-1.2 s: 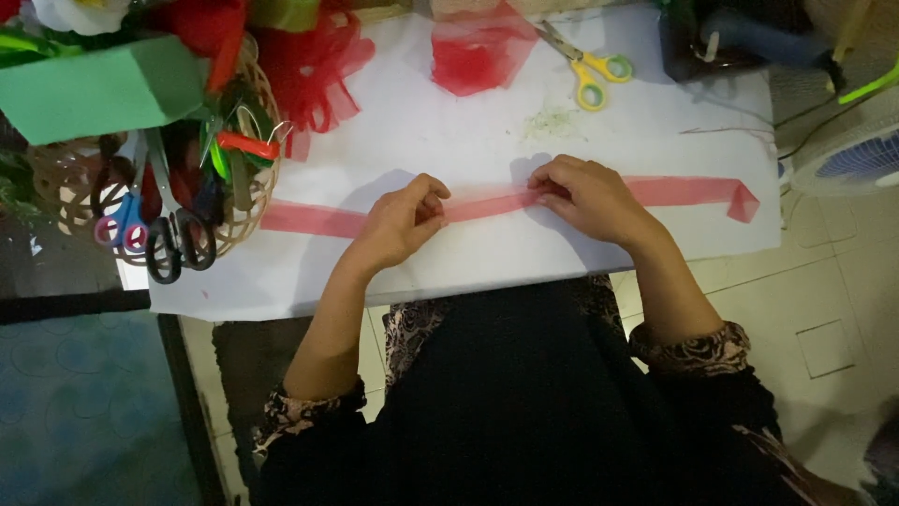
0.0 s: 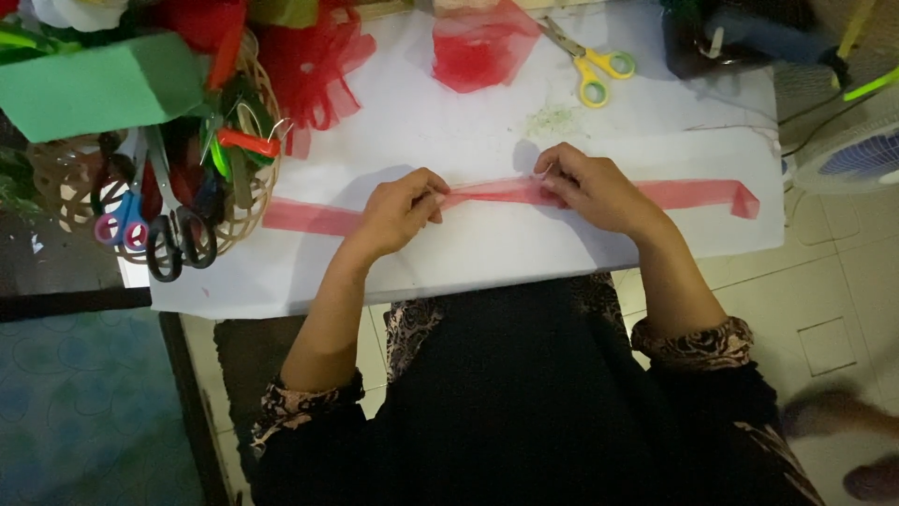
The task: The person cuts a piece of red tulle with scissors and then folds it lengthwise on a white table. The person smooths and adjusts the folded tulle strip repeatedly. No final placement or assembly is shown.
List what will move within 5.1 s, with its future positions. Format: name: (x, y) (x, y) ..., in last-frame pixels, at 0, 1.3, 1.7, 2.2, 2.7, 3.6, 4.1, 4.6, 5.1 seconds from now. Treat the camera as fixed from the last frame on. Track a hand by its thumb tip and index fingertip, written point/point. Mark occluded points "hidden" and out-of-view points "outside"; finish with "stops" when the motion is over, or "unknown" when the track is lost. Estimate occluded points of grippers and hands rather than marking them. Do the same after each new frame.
long red tulle strip: (508, 190) (509, 195) (512, 201) (514, 198) (515, 195) (577, 207) (576, 206) (584, 206) (586, 205)
left hand: (435, 199)/(445, 194) (438, 212)/(440, 206) (428, 211)/(427, 206) (422, 214)/(418, 217) (414, 202)/(428, 180) (427, 229)/(449, 192) (431, 216)/(445, 183) (435, 215)/(441, 204) (436, 214)/(444, 206)
right hand: (547, 183)/(539, 173) (546, 187)/(541, 183) (549, 184)/(542, 180) (545, 196)/(538, 182) (556, 181)/(551, 175) (479, 201)/(462, 175) (481, 190)/(470, 193) (471, 221)/(474, 206) (482, 205)/(482, 204)

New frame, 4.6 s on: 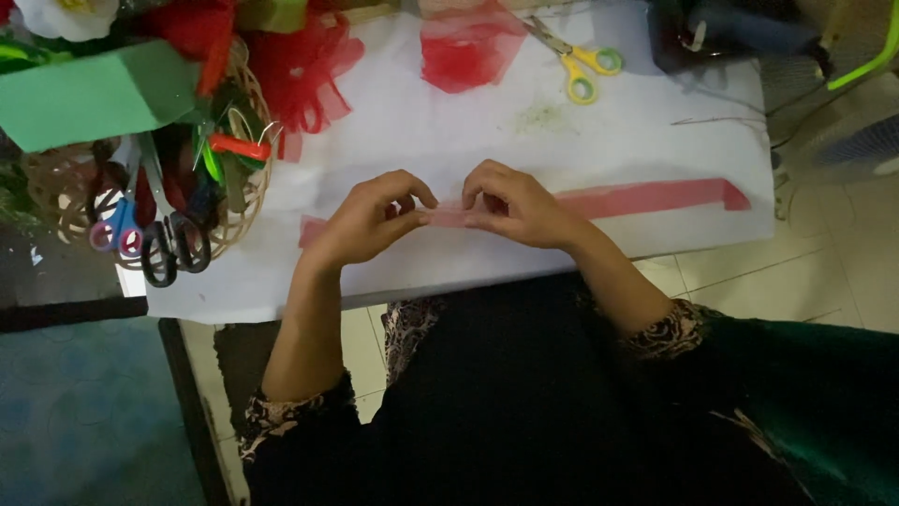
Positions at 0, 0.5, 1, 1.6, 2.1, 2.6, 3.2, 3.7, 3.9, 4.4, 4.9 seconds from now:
long red tulle strip: (573, 204) (576, 203) (573, 205) (577, 203) (578, 203) (573, 204) (566, 207) (565, 207) (524, 220) (516, 201) (486, 207)
left hand: (427, 217)/(432, 205) (427, 216)/(435, 207) (428, 215)/(437, 192) (425, 212)/(438, 190) (433, 213)/(440, 197) (411, 204)/(416, 194) (417, 242)/(418, 233) (440, 194)/(449, 172) (428, 190)/(438, 168) (397, 190)/(406, 167) (371, 200)/(370, 180)
right hand: (462, 222)/(466, 207) (473, 206)/(473, 205) (466, 223)/(461, 211) (470, 217)/(467, 199) (474, 199)/(474, 194) (469, 203)/(463, 189) (456, 202)/(455, 202) (457, 207)/(457, 205) (523, 178)/(515, 157) (573, 207)/(577, 196) (546, 190)/(540, 175)

